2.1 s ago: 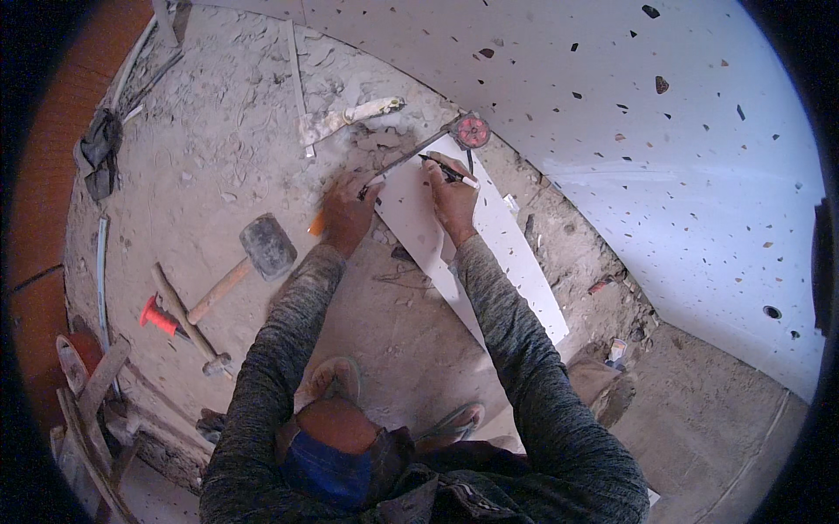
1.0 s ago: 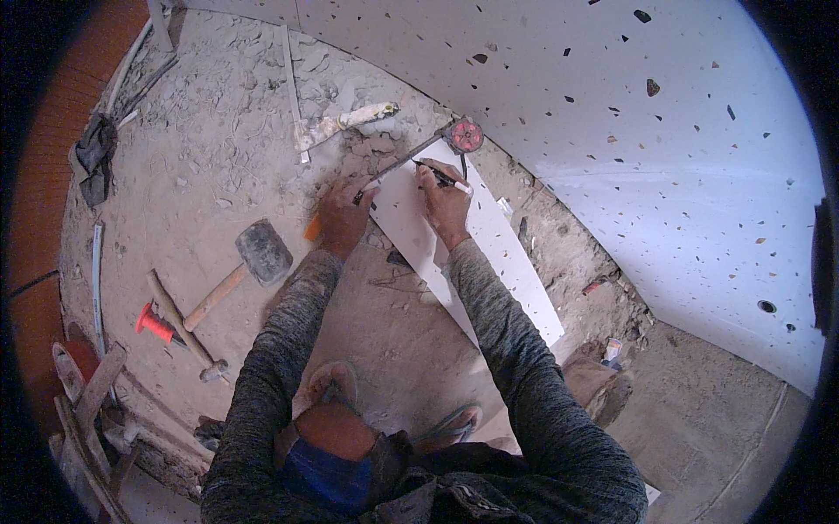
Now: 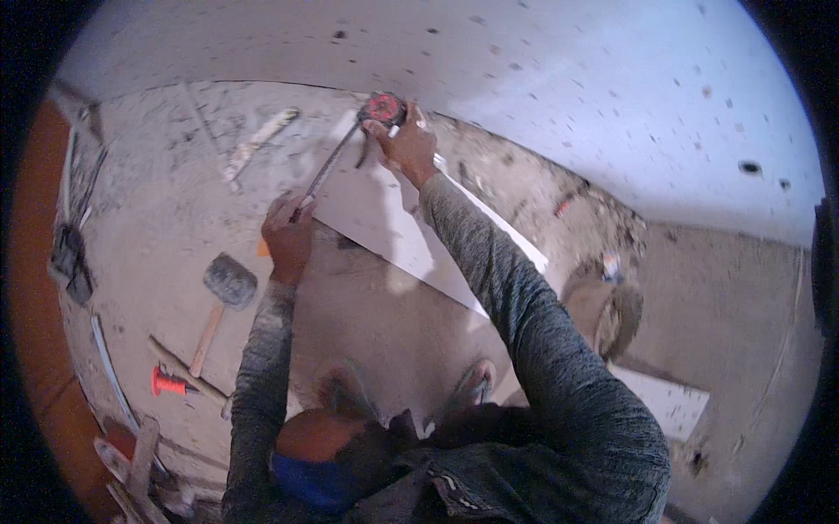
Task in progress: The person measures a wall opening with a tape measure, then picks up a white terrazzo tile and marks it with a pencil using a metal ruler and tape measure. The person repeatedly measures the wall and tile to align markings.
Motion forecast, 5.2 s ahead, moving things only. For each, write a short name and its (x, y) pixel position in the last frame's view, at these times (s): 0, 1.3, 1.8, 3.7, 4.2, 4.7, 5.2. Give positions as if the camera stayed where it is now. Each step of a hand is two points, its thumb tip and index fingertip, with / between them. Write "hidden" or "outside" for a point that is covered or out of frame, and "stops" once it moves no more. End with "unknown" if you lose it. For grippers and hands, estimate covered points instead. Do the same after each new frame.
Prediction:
red and black tape measure: (383, 110) (534, 258) (538, 254) (549, 255) (537, 251) stops
black and white marker pen: (399, 123) (547, 265) (549, 263) (561, 261) (549, 257) stops
small white-tipped marker cap: (296, 214) (486, 311) (487, 310) (490, 308) (479, 315) (486, 311) (521, 249)
left hand: (312, 207)/(306, 200) (487, 318)/(482, 311) (487, 315)/(482, 307) (497, 311)/(488, 311) (484, 318)/(474, 322) (491, 316)/(482, 314) (516, 271)/(523, 247)
right hand: (368, 126)/(415, 104) (530, 274)/(549, 255) (532, 269)/(554, 250) (544, 266)/(563, 254) (533, 266)/(553, 246) stops

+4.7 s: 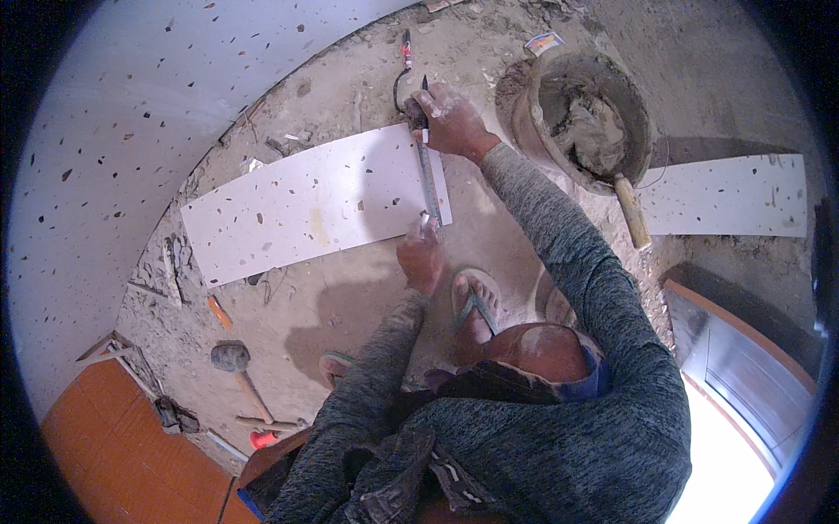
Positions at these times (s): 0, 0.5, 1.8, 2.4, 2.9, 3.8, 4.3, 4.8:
red and black tape measure: (414, 114) (413, 118) (421, 118) (421, 117) (421, 117) (422, 118) (434, 116) (426, 150)
black and white marker pen: (425, 110) (427, 114) (461, 182) (460, 183) (460, 181) (466, 182) (489, 176) (461, 143)
small white-tipped marker cap: (425, 221) (401, 137) (400, 116) (400, 114) (400, 116) (402, 116) (408, 118) (338, 188)
left hand: (432, 223)/(426, 227) (420, 158)/(398, 134) (423, 139)/(402, 123) (424, 140)/(405, 125) (426, 141)/(403, 124) (424, 138)/(404, 126) (425, 137)/(411, 131) (407, 167)/(393, 157)
right hand: (419, 134)/(420, 98) (419, 135)/(420, 99) (445, 179)/(448, 178) (442, 177)/(447, 178) (442, 176)/(447, 176) (451, 175)/(456, 172) (467, 168)/(465, 157) (432, 150)/(436, 124)

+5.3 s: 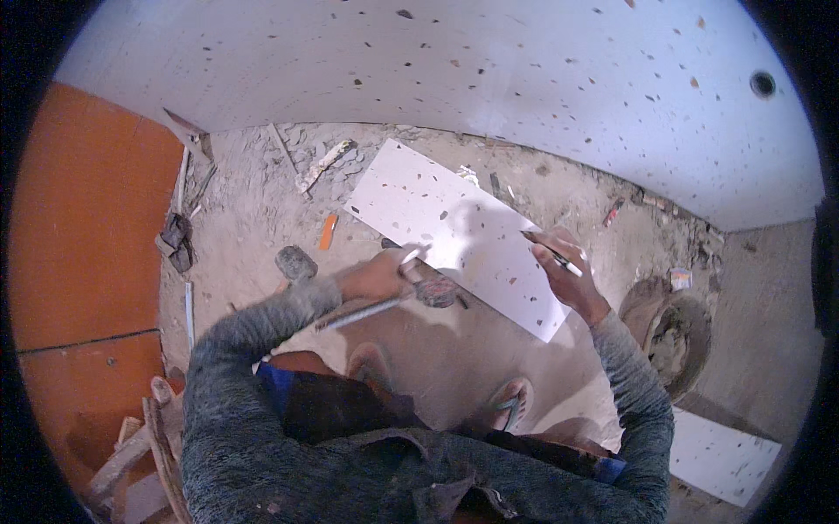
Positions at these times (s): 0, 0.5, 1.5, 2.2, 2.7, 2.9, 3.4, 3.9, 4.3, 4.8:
red and black tape measure: (435, 291) (408, 332) (390, 305) (391, 303) (400, 289) (409, 286) (505, 252) (733, 175) hidden hidden
black and white marker pen: (553, 254) (399, 165) (397, 171) (400, 171) (417, 248) (422, 284) (514, 247) (730, 169) hidden hidden
small white-tipped marker cap: (410, 257) (372, 321) (353, 301) (354, 298) (364, 279) (375, 270) (407, 243) (178, 67) hidden hidden
left hand: (412, 291)/(424, 257) (388, 340)/(388, 333) (372, 322)/(369, 310) (376, 320)/(372, 308) (383, 301)/(378, 283) (404, 297)/(406, 275) (412, 264)/(408, 244) (214, 68)/(207, 73) unknown
right hand: (537, 247)/(531, 237) (387, 168)/(390, 164) (387, 174)/(387, 170) (390, 171)/(391, 170) (400, 267)/(398, 244) (408, 313)/(417, 272) (490, 263)/(503, 250) (680, 154)/(694, 160) unknown

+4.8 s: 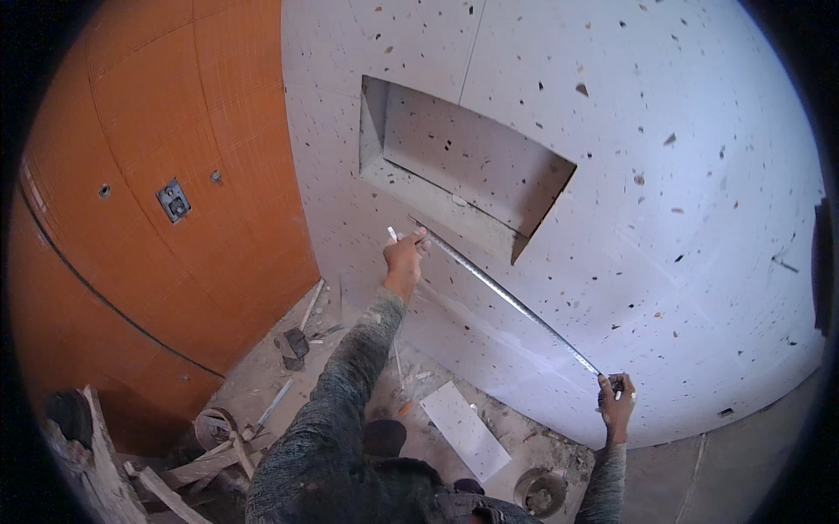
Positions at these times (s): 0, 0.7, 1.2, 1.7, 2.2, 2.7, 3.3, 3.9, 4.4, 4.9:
red and black tape measure: (613, 385) (617, 361) (605, 328) (605, 327) (602, 330) (595, 333) (595, 330) (596, 332) (600, 344) (553, 465)
black and white marker pen: (629, 392) (633, 375) (626, 345) (627, 345) (620, 343) (615, 346) (615, 346) (614, 344) (615, 353) (558, 477)
small white-tipped marker cap: (392, 234) (351, 197) (347, 192) (347, 188) (343, 185) (342, 185) (343, 184) (344, 185) (338, 185) (376, 296)
left hand: (420, 230)/(410, 231) (375, 191)/(369, 194) (368, 192)/(362, 194) (369, 189)/(360, 193) (368, 186)/(361, 186) (367, 188)/(361, 188) (369, 182)/(361, 184) (367, 186)/(362, 186) (360, 186)/(359, 186) (391, 309)/(391, 310)
right hand: (604, 379)/(611, 386) (607, 363)/(615, 372) (600, 336)/(609, 345) (600, 335)/(610, 344) (592, 333)/(603, 343) (588, 336)/(597, 346) (589, 334)/(597, 346) (589, 334)/(597, 345) (589, 344)/(596, 358) (544, 472)/(547, 478)

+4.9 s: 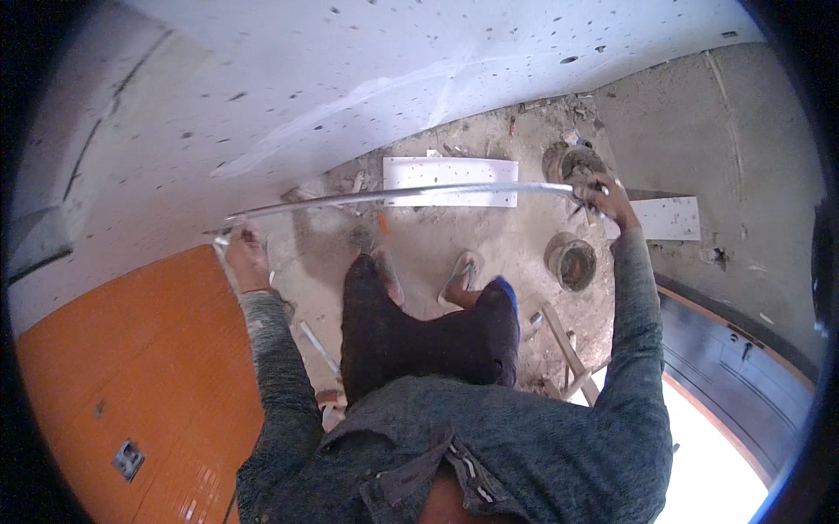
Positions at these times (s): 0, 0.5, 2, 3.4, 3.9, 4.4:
red and black tape measure: (591, 193) (533, 213) (526, 206) stops
black and white marker pen: (600, 187) (536, 216) (529, 206) (521, 214) (504, 217) (502, 217)
small white-tipped marker cap: (220, 241) (375, 204) (452, 191) (479, 193) stops
left hand: (244, 225)/(245, 226) (390, 197)/(388, 200) (456, 200)/(452, 190) (477, 201)/(475, 196) stops
right hand: (581, 193)/(588, 193) (533, 213)/(539, 214) (518, 207)/(527, 205) (517, 208)/(520, 204) (498, 213)/(500, 211) (495, 213)/(499, 212)

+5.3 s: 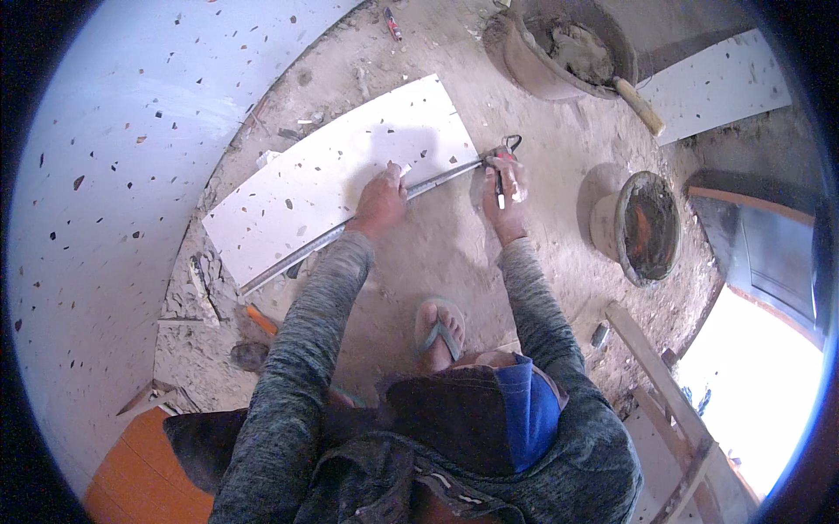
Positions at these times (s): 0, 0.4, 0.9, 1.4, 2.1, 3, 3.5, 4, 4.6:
red and black tape measure: (498, 160) (496, 162) (431, 232) (403, 271) stops
black and white marker pen: (499, 186) (502, 169) (439, 242) (440, 201) hidden hidden hidden outside hidden
small white-tipped marker cap: (404, 170) (411, 176) (409, 205) (389, 196) hidden hidden hidden outside hidden
left hand: (401, 184)/(395, 175) (407, 185)/(403, 182) (413, 215)/(403, 211) (386, 206)/(391, 193) unknown
right hand: (480, 175)/(490, 162) (489, 174)/(500, 147) (424, 252)/(434, 218) (434, 212)/(440, 202) unknown

